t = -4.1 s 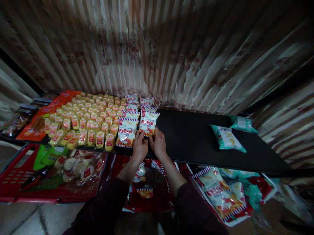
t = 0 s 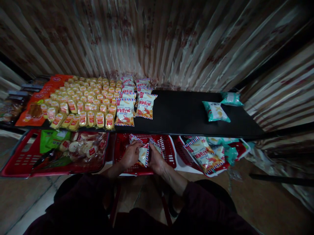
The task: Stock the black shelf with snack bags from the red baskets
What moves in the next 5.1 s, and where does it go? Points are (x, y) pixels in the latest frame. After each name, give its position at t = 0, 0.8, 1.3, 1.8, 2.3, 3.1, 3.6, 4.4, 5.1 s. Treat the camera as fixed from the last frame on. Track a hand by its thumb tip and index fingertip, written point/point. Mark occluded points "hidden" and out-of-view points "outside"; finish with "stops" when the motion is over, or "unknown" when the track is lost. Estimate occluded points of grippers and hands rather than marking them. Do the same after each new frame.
white snack bag with striped edges: (143, 154) (143, 144) (149, 134) (150, 138) (156, 139) (151, 131) (152, 130) (158, 131) (154, 137)
left hand: (137, 149)/(144, 146) (149, 152)/(153, 143) (147, 139)/(139, 124) (150, 141)/(141, 124) (152, 146)/(148, 133) (147, 133)/(142, 127) (146, 132)/(143, 128) unknown

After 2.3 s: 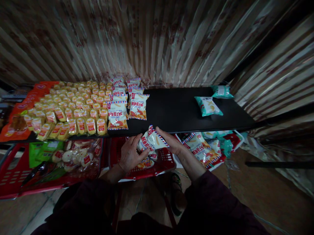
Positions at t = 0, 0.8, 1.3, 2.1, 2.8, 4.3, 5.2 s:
white snack bag with striped edges: (151, 141) (145, 132) (145, 132) (152, 133) (149, 139) (152, 131) (148, 122)
left hand: (147, 148)/(142, 135) (141, 135)/(136, 129) (140, 135)/(136, 131) unknown
right hand: (154, 129)/(151, 136) (154, 126)/(151, 126) (151, 131)/(150, 127) (159, 129)/(155, 126) (152, 147)/(148, 133) (167, 122)/(161, 122) (155, 133)/(154, 124)

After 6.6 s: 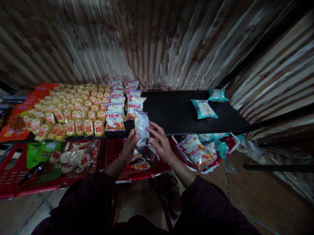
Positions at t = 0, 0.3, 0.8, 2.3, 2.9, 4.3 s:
white snack bag with striped edges: (142, 129) (139, 130) (137, 130) (140, 131) (142, 127) (137, 113)
left hand: (139, 134)/(142, 127) (141, 138)/(141, 129) (133, 137)/(135, 135) unknown
right hand: (150, 139)/(146, 128) (148, 142)/(143, 130) (148, 137)/(146, 126) (148, 140)/(147, 126) (151, 135)/(145, 126) (141, 123)/(143, 115)

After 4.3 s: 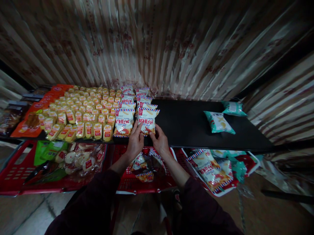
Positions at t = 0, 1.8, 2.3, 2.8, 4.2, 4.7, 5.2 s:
left hand: (141, 133)/(143, 123) (142, 129)/(141, 117) (145, 129)/(146, 117) (147, 124)/(143, 113) unknown
right hand: (150, 132)/(152, 124) (144, 115)/(149, 107) unknown

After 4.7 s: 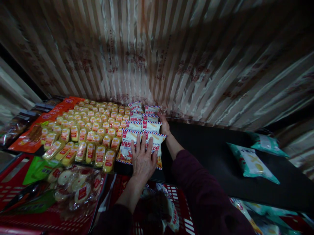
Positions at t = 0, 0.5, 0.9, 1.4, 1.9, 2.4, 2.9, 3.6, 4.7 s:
left hand: (155, 151)/(153, 138) (155, 151)/(151, 137) (143, 154)/(141, 140) (139, 154)/(139, 141) (140, 154)/(139, 141) (140, 156)/(139, 142) (141, 171)/(146, 157) (147, 232)/(154, 222) (132, 231)/(141, 209)

